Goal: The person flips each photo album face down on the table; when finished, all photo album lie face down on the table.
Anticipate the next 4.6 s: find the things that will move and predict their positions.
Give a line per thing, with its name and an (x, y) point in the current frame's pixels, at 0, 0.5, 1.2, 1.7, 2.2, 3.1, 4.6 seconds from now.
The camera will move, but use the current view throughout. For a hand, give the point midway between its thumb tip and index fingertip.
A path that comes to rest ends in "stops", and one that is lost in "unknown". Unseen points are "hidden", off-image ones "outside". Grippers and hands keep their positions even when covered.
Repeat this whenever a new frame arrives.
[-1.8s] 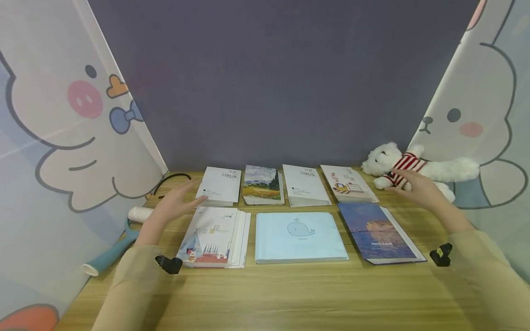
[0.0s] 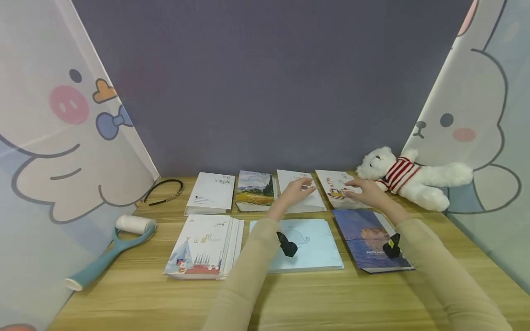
cream photo album with red and yellow cartoon cover: (341, 188) (341, 188) (339, 189) (339, 185) (337, 180) (342, 175) (345, 182)
left hand: (316, 185) (330, 193) (329, 195) (333, 193) (333, 191) (339, 181) (344, 195)
right hand: (349, 190) (342, 195) (341, 201) (344, 193) (342, 184) (353, 175) (374, 180)

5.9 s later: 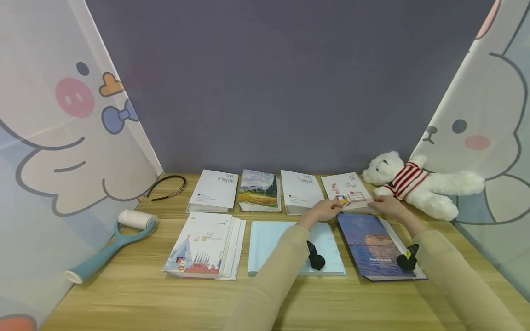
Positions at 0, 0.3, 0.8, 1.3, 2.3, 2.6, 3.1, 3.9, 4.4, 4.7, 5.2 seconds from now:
left hand: (347, 210) (345, 208) (346, 208) (336, 198) (296, 193) (291, 192) (291, 197) (286, 195) (284, 190) stops
right hand: (376, 202) (374, 201) (373, 202) (362, 188) (312, 187) (303, 195) (302, 202) (302, 203) (301, 197) stops

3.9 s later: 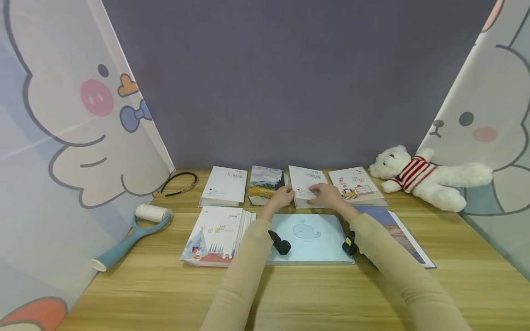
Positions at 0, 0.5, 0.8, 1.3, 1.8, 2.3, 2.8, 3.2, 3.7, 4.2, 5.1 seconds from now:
white photo album with grey lettering: (311, 186) (310, 183) (308, 182) (305, 181) (303, 178) (303, 176) (306, 176) (317, 177) (319, 178) (314, 182) (311, 186)
left hand: (294, 190) (292, 184) (292, 187) (292, 184) (294, 178) (296, 175) (300, 175) (309, 179) (314, 186) (308, 193) (300, 197)
right hand: (310, 197) (309, 191) (309, 189) (308, 187) (306, 180) (307, 172) (311, 176) (322, 173) (327, 171) (329, 180) (331, 189)

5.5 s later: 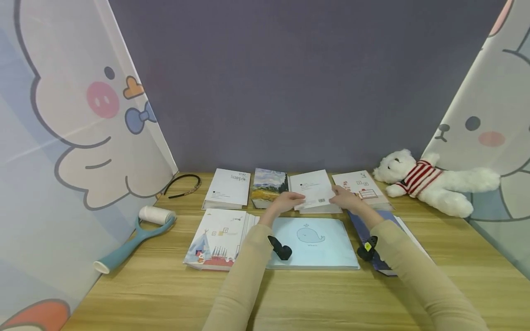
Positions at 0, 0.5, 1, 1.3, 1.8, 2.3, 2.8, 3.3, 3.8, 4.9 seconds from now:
photo album with landscape painting cover: (270, 188) (270, 188) (270, 188) (270, 188) (270, 188) (270, 188) (271, 188) (271, 186) (270, 184) (265, 178)
left hand: (306, 201) (308, 201) (308, 198) (303, 191) (285, 181) (264, 183) (254, 188) (254, 194) (252, 187) (249, 179)
right hand: (334, 195) (332, 195) (332, 190) (327, 180) (308, 181) (288, 186) (276, 194) (275, 200) (273, 197) (264, 184)

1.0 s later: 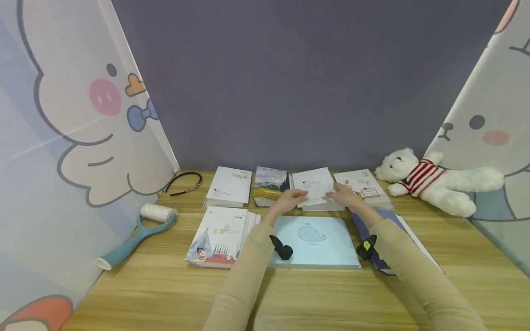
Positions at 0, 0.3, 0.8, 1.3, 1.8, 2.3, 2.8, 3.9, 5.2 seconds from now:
left hand: (309, 197) (305, 190) (286, 179) (266, 181) (256, 186) (255, 192) (253, 186) (250, 177) (263, 190)
right hand: (333, 189) (328, 179) (309, 180) (290, 185) (277, 192) (276, 198) (274, 195) (266, 182) (276, 175)

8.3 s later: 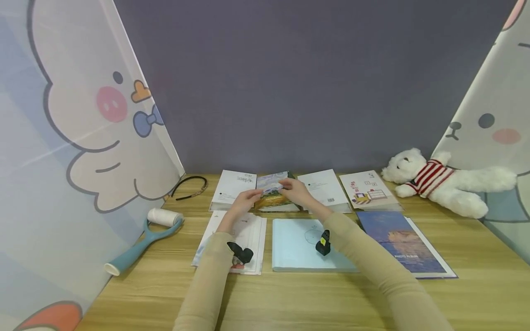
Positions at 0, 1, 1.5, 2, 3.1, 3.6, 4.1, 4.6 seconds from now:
white photo album with grey lettering: (234, 190) (234, 190) (235, 189) (234, 187) (225, 182) (228, 180) (235, 179) (239, 179)
left hand: (260, 194) (212, 192) (211, 201) (211, 197) (202, 183) (209, 179) (221, 185) (225, 190)
right hand: (278, 187) (243, 198) (242, 202) (237, 206) (223, 188) (229, 182) (238, 172) (240, 176)

